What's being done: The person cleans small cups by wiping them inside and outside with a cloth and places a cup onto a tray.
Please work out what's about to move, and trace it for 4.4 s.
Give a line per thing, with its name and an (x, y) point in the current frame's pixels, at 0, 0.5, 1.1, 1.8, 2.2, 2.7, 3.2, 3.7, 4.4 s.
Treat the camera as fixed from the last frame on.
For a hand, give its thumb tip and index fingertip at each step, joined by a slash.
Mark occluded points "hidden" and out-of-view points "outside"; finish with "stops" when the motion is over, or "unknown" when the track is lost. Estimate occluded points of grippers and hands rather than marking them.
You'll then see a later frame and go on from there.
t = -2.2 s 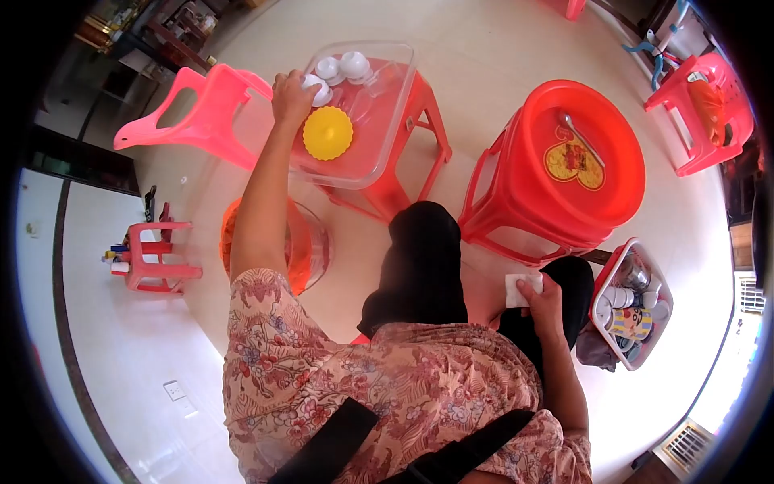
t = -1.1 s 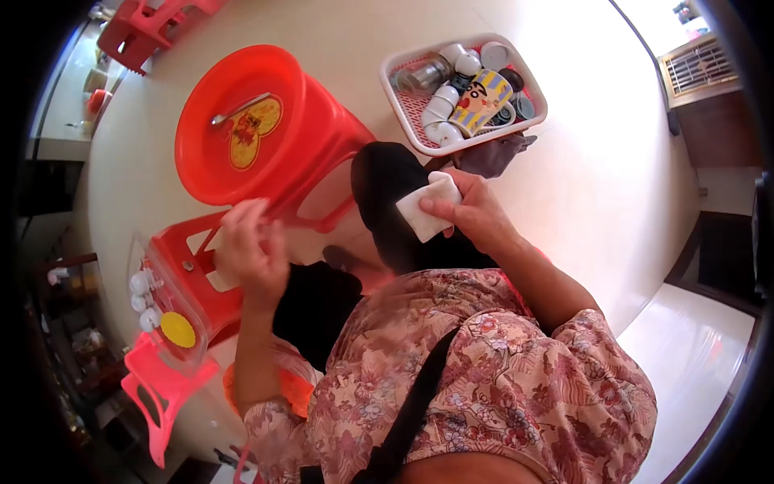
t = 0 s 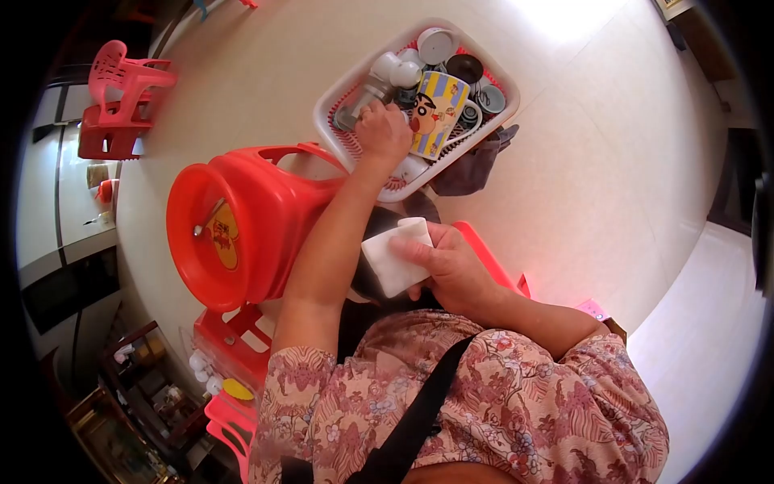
small white cup with gold motif: (402, 117) (397, 120) (283, 251) (261, 331) (266, 321) (263, 333) (272, 343) (269, 339) (275, 336)
white cleaning cloth: (398, 255) (396, 264) (376, 289) (263, 344) (268, 347) (262, 335) (262, 329) (270, 338) (264, 337)
left hand: (399, 123)/(389, 114) (399, 131)/(388, 106) (269, 279)/(263, 244) (273, 361)/(247, 330) (278, 343)/(248, 328) (268, 362)/(243, 333) (272, 376)/(248, 340) (276, 365)/(246, 341) (286, 357)/(246, 343)
right hand: (398, 238)/(388, 248) (396, 247)/(385, 254) (367, 279)/(366, 276) (252, 349)/(251, 323) (254, 347)/(255, 329) (255, 340)/(253, 328) (252, 330)/(253, 324) (263, 346)/(258, 331) (260, 341)/(256, 334)

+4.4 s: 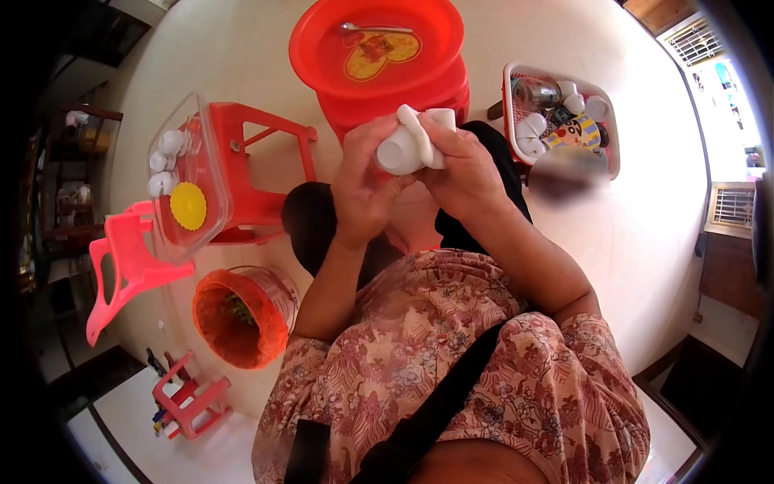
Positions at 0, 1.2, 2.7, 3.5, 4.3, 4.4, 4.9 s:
small white cup with gold motif: (399, 151) hidden (385, 163) (387, 180) (385, 178) (387, 169) (381, 160)
white cleaning cloth: (426, 133) (407, 158) (409, 146) (416, 160) (408, 156) (417, 147) (395, 170)
left hand: (415, 176)/(386, 121) (415, 182)/(389, 140) (397, 178)/(368, 131) (399, 196)/(357, 126) (401, 195)/(366, 127) (400, 197)/(358, 121) (412, 177)/(361, 125)
right hand: (419, 131)/(407, 125) (400, 144)/(396, 141) (394, 146)/(398, 135) (405, 163)/(397, 156) (397, 153)/(392, 146) (408, 140)/(397, 134) (379, 169)/(392, 129)

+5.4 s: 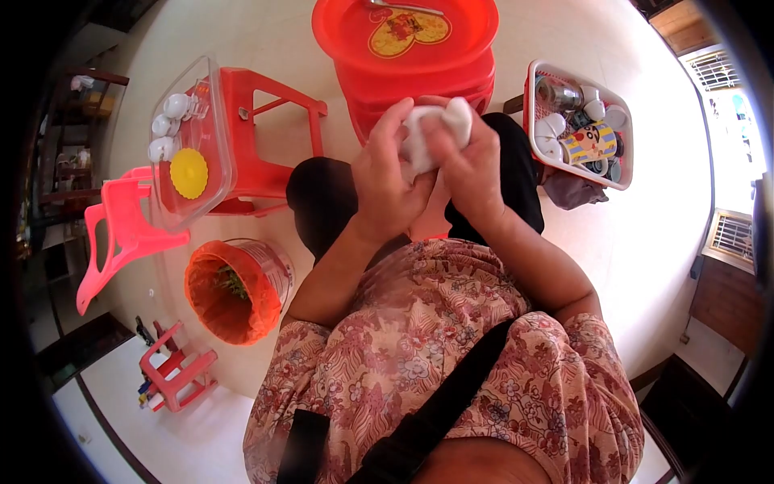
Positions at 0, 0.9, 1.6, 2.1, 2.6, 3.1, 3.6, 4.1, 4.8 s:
small white cup with gold motif: (411, 143) (420, 133) (435, 146) (419, 118) (430, 135) (441, 152) (435, 148) stops
white cleaning cloth: (435, 132) (492, 117) (440, 111) (427, 146) (436, 128) (437, 121) (429, 130) (440, 119) (437, 122)
left hand: (440, 157)/(403, 103) (432, 166)/(412, 123) (430, 172)/(431, 157) (411, 156)/(413, 135) (430, 162)/(435, 141) (423, 173)/(435, 159) (413, 165)/(424, 149) (421, 161)/(427, 143) (431, 165)/(437, 142)
right hand: (429, 119)/(424, 113) (460, 110)/(430, 93) (438, 103)/(421, 106) (425, 134)/(432, 108) (437, 114)/(442, 121) (435, 113)/(411, 129) (426, 116)/(416, 123) (434, 112)/(424, 117) (431, 112)/(409, 126)

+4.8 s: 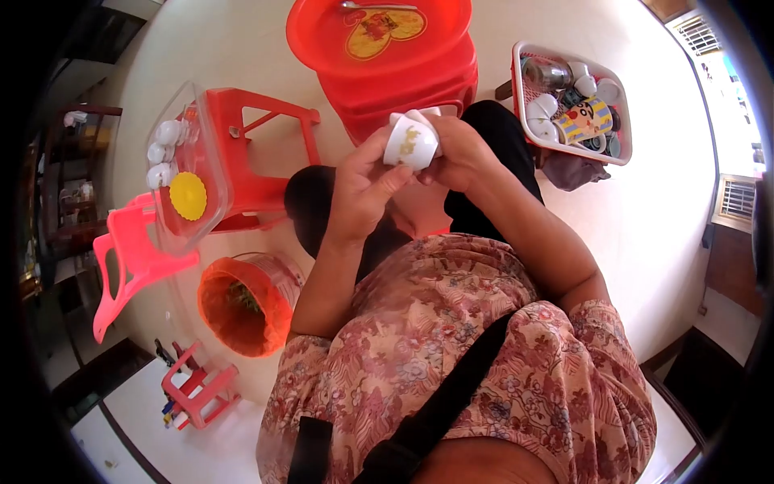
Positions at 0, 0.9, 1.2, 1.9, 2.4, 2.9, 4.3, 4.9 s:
small white cup with gold motif: (410, 144) (398, 137) (396, 130) (392, 123) (405, 140) hidden (364, 118) (371, 125)
white cleaning cloth: (417, 117) (403, 119) (397, 143) (396, 134) (410, 105) (399, 126) (408, 124) (414, 124)
left hand: (412, 162)/(416, 138) (400, 157)/(400, 133) (395, 161)/(400, 133) (393, 148)/(399, 127) (399, 169)/(402, 150) (390, 159)/(401, 144) (333, 123)/(360, 102) (340, 122)/(365, 104)
right hand: (409, 108)/(390, 125) (393, 117)/(385, 117) (391, 134)/(390, 123) (389, 130)/(388, 114) (402, 96)/(390, 99) (391, 117)/(385, 110) (396, 118)/(390, 96) (396, 127)/(385, 102)

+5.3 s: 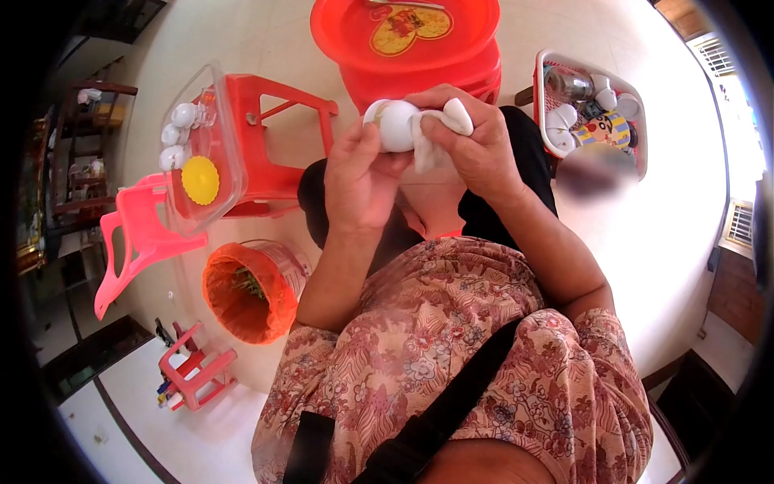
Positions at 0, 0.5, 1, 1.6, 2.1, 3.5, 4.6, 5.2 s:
small white cup with gold motif: (392, 125) (397, 123) (393, 115) (404, 129) (414, 140) (423, 145) (401, 122) (422, 147)
white cleaning cloth: (438, 132) (444, 125) (420, 124) (416, 125) (419, 118) (425, 117) (402, 145) (427, 121)
left hand: (364, 120)/(389, 103) (369, 124)/(394, 105) (386, 127)/(400, 103) (414, 136)/(416, 121) (414, 155)/(419, 139) (422, 175)/(429, 156) (405, 159)/(408, 141) (426, 173)/(428, 151)
right hand: (418, 124)/(413, 103) (432, 108)/(424, 94) (412, 113)/(414, 87) (408, 103)/(414, 97) (410, 106)/(404, 118) (415, 105)/(405, 128) (400, 130)/(407, 115) (422, 104)/(406, 120)

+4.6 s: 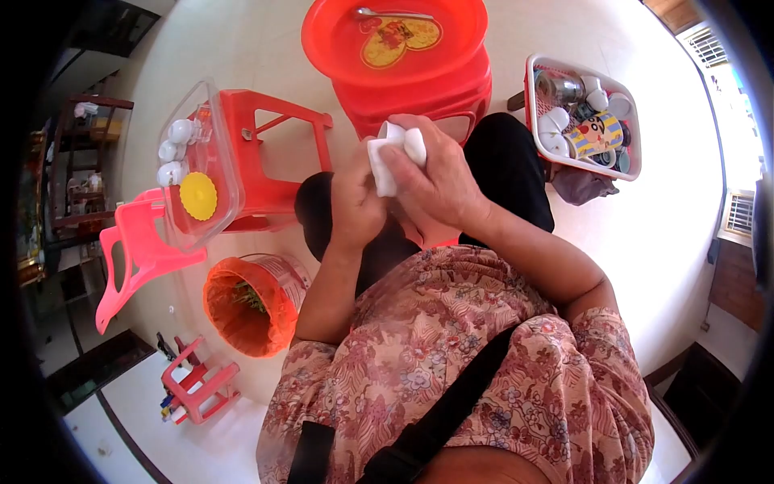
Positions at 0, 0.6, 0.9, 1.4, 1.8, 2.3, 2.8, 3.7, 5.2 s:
small white cup with gold motif: (393, 136) (414, 160) (400, 138) (400, 168) (393, 143) (411, 165) hidden hidden (385, 157)
white cleaning cloth: (394, 159) (419, 133) (400, 162) (447, 130) (407, 170) (415, 144) (404, 150) (403, 153) (414, 155)
left hand: (398, 172)/(400, 154) (418, 185)/(420, 163) (403, 171)/(407, 158) (403, 199)/(411, 175) (393, 174)/(398, 152) (413, 188)/(423, 171) (409, 177)/(413, 157) (375, 179)/(391, 138) (384, 172)/(377, 132)
right hand: (392, 144)/(399, 128) (413, 117)/(398, 133) (394, 143)/(400, 133) (439, 102)/(401, 141) (396, 162)/(392, 126) (407, 129)/(399, 130) (399, 128)/(406, 129) (397, 131)/(402, 124) (395, 155)/(393, 152)

